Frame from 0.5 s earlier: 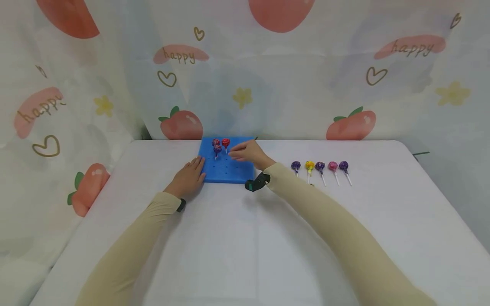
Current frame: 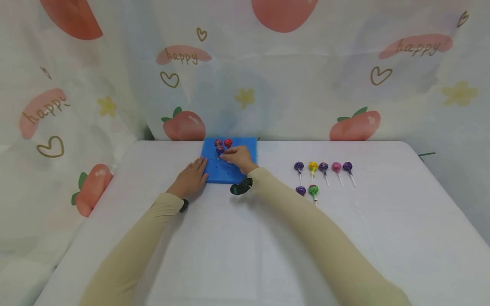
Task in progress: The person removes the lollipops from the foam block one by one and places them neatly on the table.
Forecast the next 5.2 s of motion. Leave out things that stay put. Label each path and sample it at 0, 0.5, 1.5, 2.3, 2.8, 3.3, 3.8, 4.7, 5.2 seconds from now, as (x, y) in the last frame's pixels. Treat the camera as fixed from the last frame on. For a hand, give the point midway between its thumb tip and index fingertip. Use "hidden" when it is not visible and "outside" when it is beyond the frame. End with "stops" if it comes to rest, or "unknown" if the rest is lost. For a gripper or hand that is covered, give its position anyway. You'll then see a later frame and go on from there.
purple lollipop: (220, 150) (218, 150) (219, 147) (220, 148) (235, 147) (247, 153) (280, 162) (326, 175) (333, 185)
right hand: (230, 155) (227, 156) (227, 153) (229, 153) (242, 152) (254, 159) (286, 171) (333, 185) (341, 194)

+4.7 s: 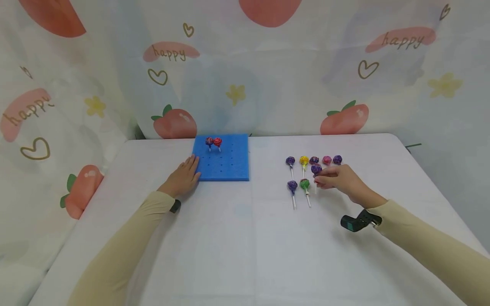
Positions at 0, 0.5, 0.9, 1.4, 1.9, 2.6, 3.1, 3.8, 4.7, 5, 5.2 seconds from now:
purple lollipop: (316, 169) (323, 178) (320, 182) stops
right hand: (323, 179) (331, 187) (329, 190) (327, 192) (327, 193) (327, 193) (329, 194) (319, 170) (240, 140) (234, 140) (231, 143)

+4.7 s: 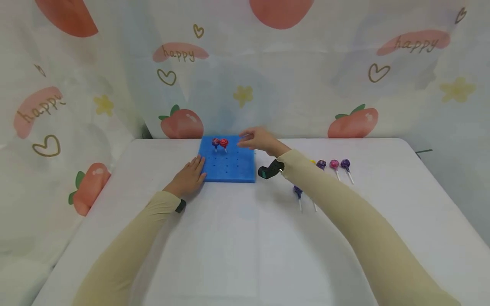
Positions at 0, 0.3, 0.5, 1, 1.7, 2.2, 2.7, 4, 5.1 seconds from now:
red lollipop: (224, 143) (224, 143) (224, 143) (223, 143) (225, 140) (226, 135) (230, 134) (292, 148) (344, 181)
right hand: (247, 141) (241, 141) (238, 144) (234, 147) (233, 144) (235, 140) (241, 142) (303, 159) (353, 189)

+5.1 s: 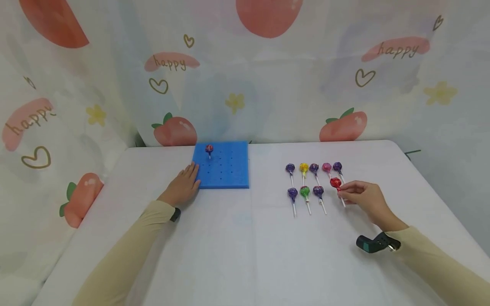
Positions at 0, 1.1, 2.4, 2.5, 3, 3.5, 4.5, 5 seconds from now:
right hand: (345, 191) (343, 199) (334, 172) (325, 165) (264, 143) (229, 145) (218, 153) (219, 152)

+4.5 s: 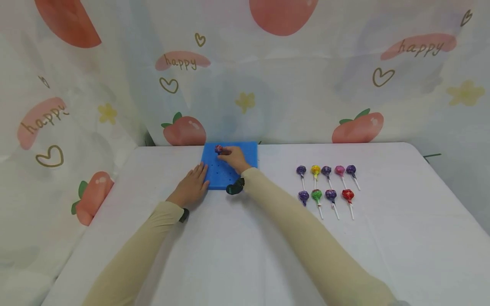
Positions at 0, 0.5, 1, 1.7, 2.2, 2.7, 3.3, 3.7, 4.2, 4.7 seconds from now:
purple and orange lollipop: (218, 149) (218, 149) (221, 144) (224, 146) (238, 155) (274, 157) (334, 162) (363, 171) (366, 188) (361, 193)
right hand: (228, 154) (228, 152) (228, 148) (233, 153) (248, 164) (284, 167) (342, 173) (369, 181) (375, 197) (371, 202)

